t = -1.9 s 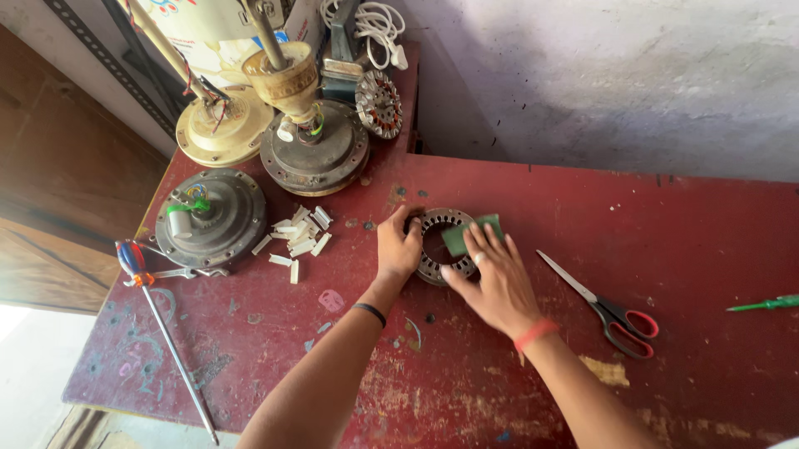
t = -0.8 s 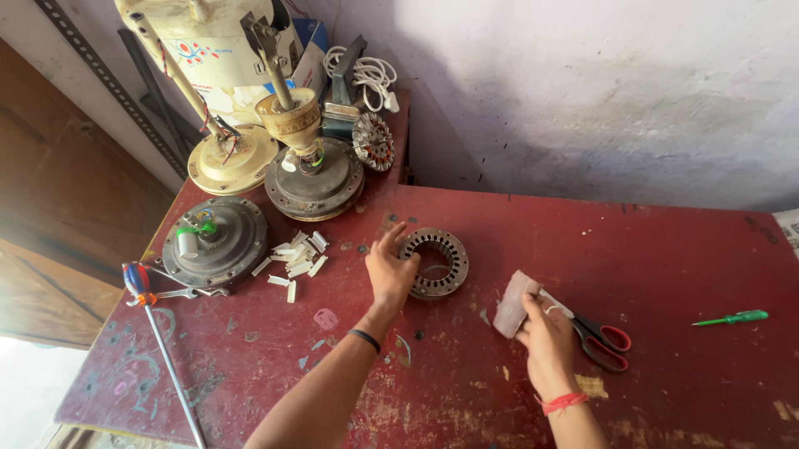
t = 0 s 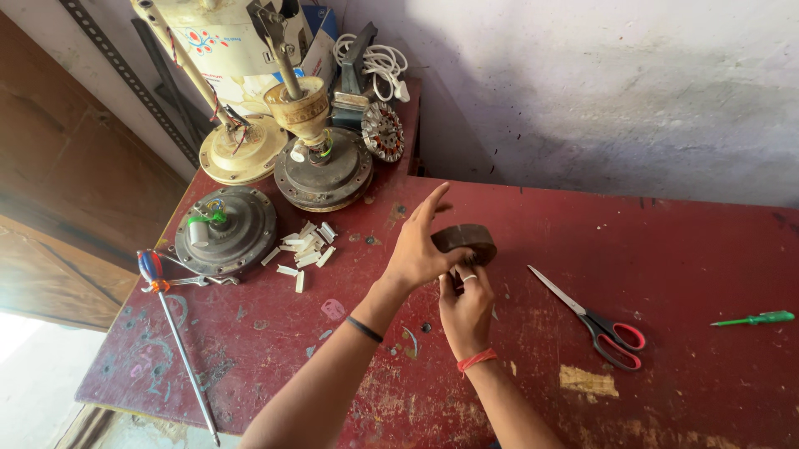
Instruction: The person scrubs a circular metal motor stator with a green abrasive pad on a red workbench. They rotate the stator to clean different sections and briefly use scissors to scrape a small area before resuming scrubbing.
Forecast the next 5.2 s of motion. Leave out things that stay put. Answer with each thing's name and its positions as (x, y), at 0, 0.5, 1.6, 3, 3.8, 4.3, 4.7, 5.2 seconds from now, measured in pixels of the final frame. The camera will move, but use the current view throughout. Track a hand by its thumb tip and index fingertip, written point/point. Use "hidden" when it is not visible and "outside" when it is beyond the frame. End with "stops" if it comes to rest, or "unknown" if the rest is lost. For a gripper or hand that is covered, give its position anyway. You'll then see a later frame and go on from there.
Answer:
ring-shaped metal motor stator: (463, 244) (443, 249) (451, 251) stops
green abrasive pad: (458, 279) (436, 283) (446, 280) (445, 275) (445, 277) (445, 277) (446, 284) (452, 279)
left hand: (467, 255)/(447, 183) (433, 261)/(417, 232) (438, 267)/(420, 231) stops
right hand: (444, 274)/(450, 263) (434, 323)/(449, 265) (440, 317)/(452, 264) (445, 314)/(453, 258) (439, 312)/(447, 272) (439, 307)/(449, 247) (446, 310)/(456, 261) (447, 320)/(454, 260)

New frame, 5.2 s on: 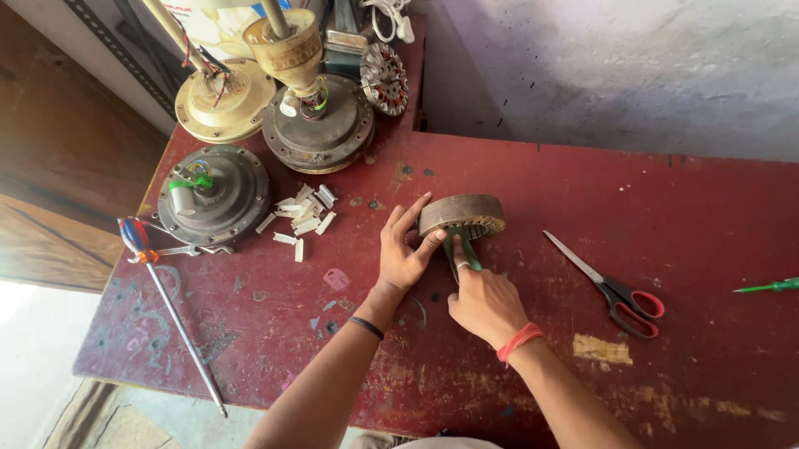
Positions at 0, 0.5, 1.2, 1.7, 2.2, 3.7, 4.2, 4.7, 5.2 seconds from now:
green abrasive pad: (463, 251) (466, 236) (475, 235) (468, 244) (466, 244) (456, 252) (457, 236) (457, 253) (460, 233)
left hand: (447, 233)/(429, 194) (448, 234)/(427, 194) (451, 239)/(436, 210) (447, 233)/(429, 199) (446, 232)/(428, 204) (437, 232)/(413, 208) stops
right hand: (458, 293)/(465, 230) (455, 283)/(460, 246) (460, 276)/(469, 231) (456, 276)/(469, 233) (456, 288)/(471, 230) (447, 284)/(456, 226) (444, 281)/(449, 254) (449, 282)/(459, 229) (446, 280)/(453, 242)

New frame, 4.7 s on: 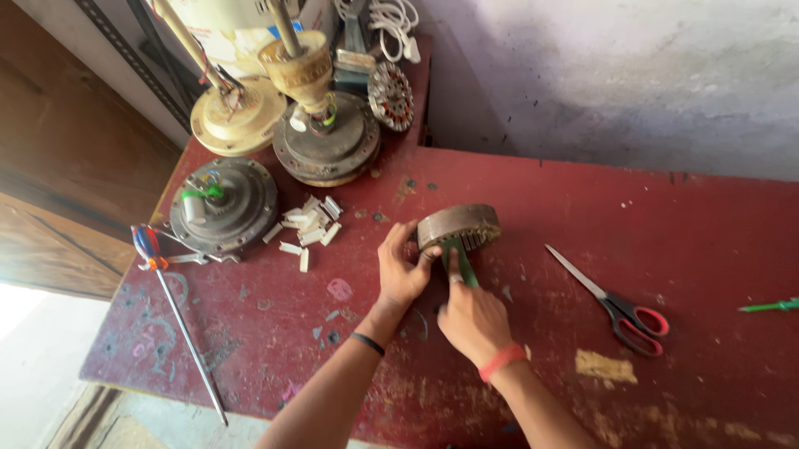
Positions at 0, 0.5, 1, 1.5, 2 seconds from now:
green abrasive pad: (462, 266) (465, 246) (458, 258) (461, 251) (463, 249)

